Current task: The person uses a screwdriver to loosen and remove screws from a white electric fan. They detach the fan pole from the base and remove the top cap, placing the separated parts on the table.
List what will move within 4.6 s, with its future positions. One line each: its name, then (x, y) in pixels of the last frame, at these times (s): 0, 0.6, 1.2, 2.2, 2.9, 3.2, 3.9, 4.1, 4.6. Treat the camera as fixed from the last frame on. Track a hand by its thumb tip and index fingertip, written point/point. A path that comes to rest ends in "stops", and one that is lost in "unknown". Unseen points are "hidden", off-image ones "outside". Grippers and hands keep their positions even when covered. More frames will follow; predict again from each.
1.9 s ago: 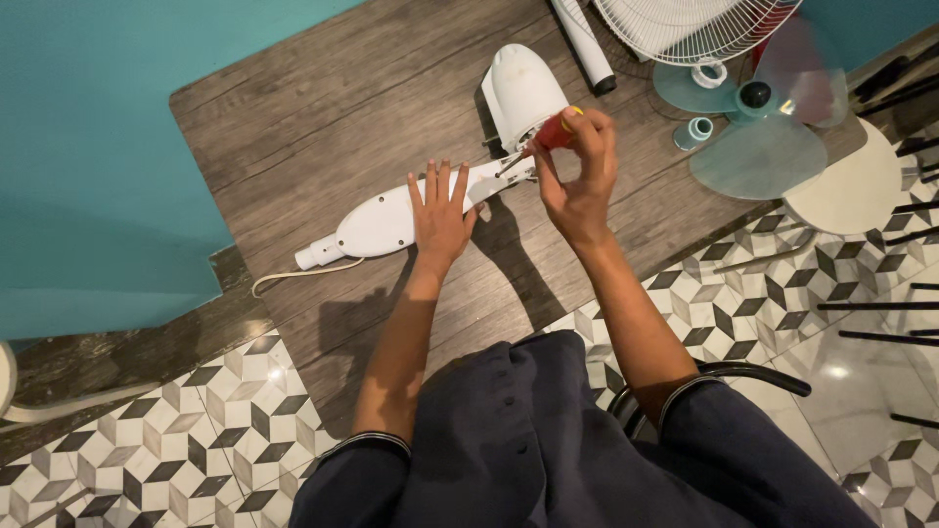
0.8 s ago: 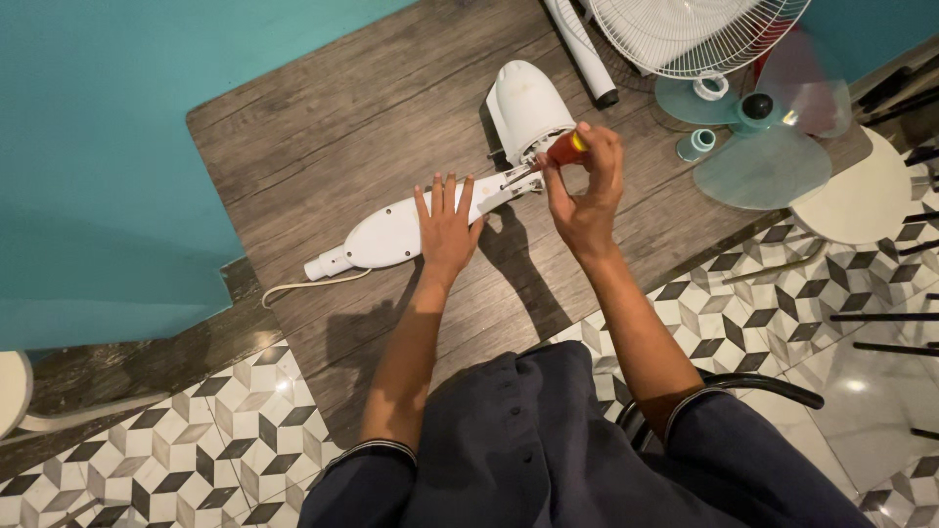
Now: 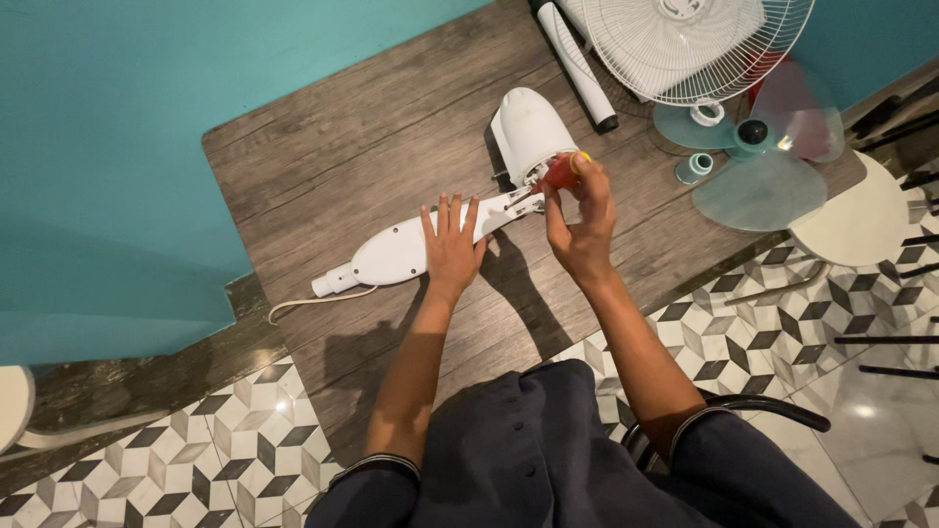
right hand: (544, 190)/(573, 158) (533, 199)/(571, 169) (540, 194)/(579, 159) (553, 192)/(594, 151) (556, 187)/(605, 152) (557, 189)/(601, 151) (559, 186)/(605, 148) (558, 187)/(610, 153) (550, 193)/(605, 159)

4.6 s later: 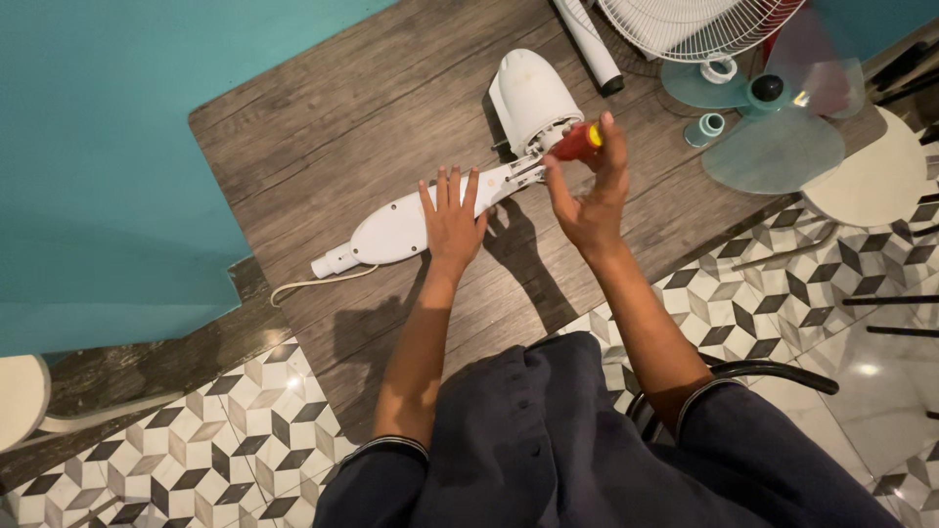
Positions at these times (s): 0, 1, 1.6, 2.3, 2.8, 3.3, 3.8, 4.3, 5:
red screwdriver with yellow cap: (565, 148) (573, 151) (577, 151) (627, 145) (634, 155) (631, 168) (623, 182) (608, 199) (618, 226)
small metal screw: hidden hidden hidden (498, 174) (489, 175) (490, 176) (488, 183) (484, 195) (505, 197)
left hand: (492, 209)/(473, 168) (493, 209)/(473, 167) (492, 210)/(472, 169) (491, 204)/(471, 169) (479, 191)/(469, 170) (491, 187)/(483, 167) (489, 190)/(488, 183) (482, 197)/(480, 197) (502, 199)/(503, 200)
right hand: (550, 160)/(607, 121) (561, 159)/(615, 120) (565, 157)/(628, 121) (633, 140)/(717, 120) (662, 147)/(745, 135) (669, 159)/(734, 158) (664, 177)/(715, 178) (651, 194)/(696, 199) (671, 236)/(695, 244)

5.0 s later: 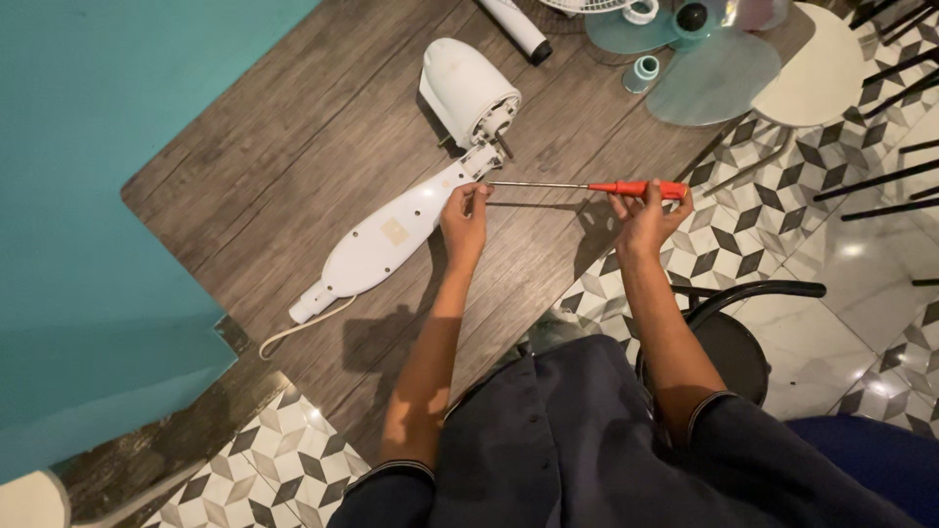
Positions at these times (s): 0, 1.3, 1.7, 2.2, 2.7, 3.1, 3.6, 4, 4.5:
red screwdriver with yellow cap: (602, 186) (608, 137) (600, 135) (604, 134) (616, 116) stops
small metal screw: (484, 185) hidden hidden hidden (580, 111) (579, 100) (580, 81) (581, 79) (574, 74)
left hand: (482, 188)/(483, 189) (553, 137)/(550, 139) (552, 134)/(553, 135) (552, 134)/(556, 136) (561, 123)/(564, 127) (560, 119)/(560, 121) (566, 140)/(550, 110) (571, 141)/(550, 109) (573, 137)/(549, 110)
right hand: (655, 183)/(680, 184) (646, 139)/(666, 148) (634, 137)/(655, 139) (641, 148)/(660, 131) (580, 121)/(582, 114) (581, 109)/(582, 105) (578, 101)/(578, 99) (575, 99)/(578, 96) (583, 109)/(583, 99)

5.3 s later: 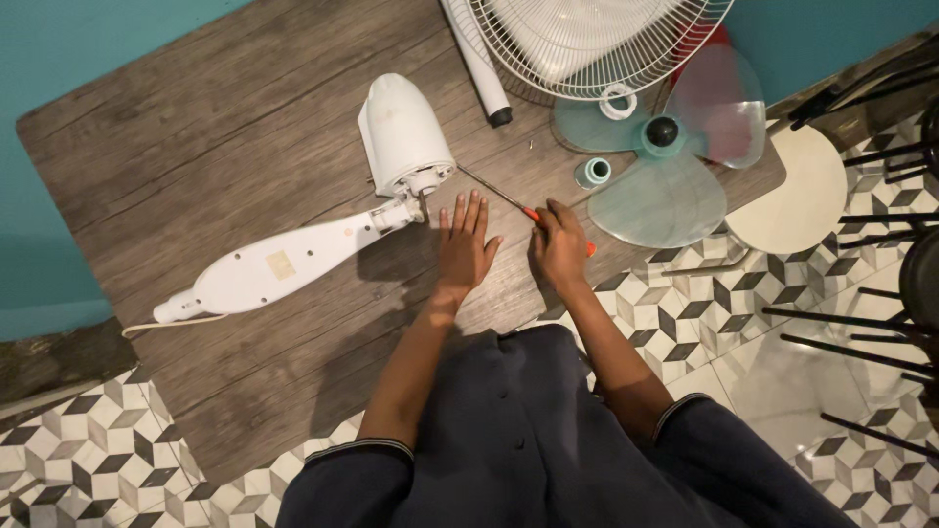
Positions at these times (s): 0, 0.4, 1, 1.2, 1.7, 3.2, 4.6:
red screwdriver with yellow cap: (533, 214) (523, 227) (500, 256) (506, 258) (503, 276) (243, 296) (171, 333)
left hand: (502, 238)/(483, 198) (489, 252)/(475, 210) (458, 286)/(451, 242) (454, 291)/(449, 249) (423, 304)/(428, 276) (352, 271)/(315, 218) (360, 262)/(316, 212)
right hand: (538, 232)/(540, 209) (541, 242)/(545, 226) (522, 278)/(536, 265) (531, 272)/(551, 266) (536, 254)/(573, 252) (366, 256)/(381, 248) (325, 272)/(292, 282)

